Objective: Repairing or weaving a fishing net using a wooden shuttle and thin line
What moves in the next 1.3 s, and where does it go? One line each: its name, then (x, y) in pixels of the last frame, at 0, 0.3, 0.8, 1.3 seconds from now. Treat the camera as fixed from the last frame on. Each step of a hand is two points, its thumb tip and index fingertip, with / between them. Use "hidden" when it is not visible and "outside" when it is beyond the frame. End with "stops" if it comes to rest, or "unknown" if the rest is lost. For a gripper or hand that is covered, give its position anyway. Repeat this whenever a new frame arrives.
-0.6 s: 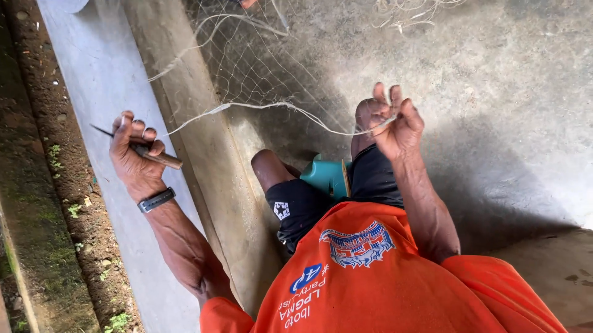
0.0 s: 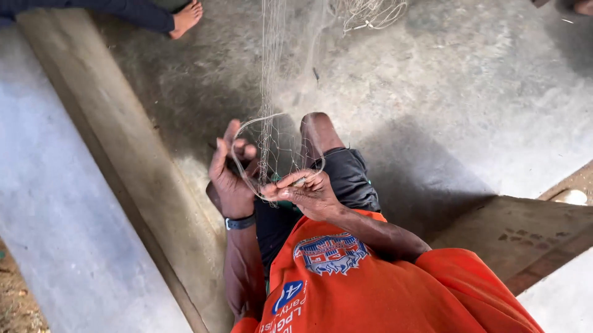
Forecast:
fishing net with white edge cord and small weights: (283, 130) (258, 89) (353, 168) (368, 168)
small knife with wooden handle: (191, 181) (236, 175) (285, 160) (281, 175)
left hand: (219, 141)/(234, 124) (208, 148)/(220, 131) (289, 138)/(283, 116) (271, 138)/(272, 127)
right hand: (280, 194)/(279, 186) (298, 128)/(297, 123) (350, 204)/(351, 191) (411, 169)/(413, 162)

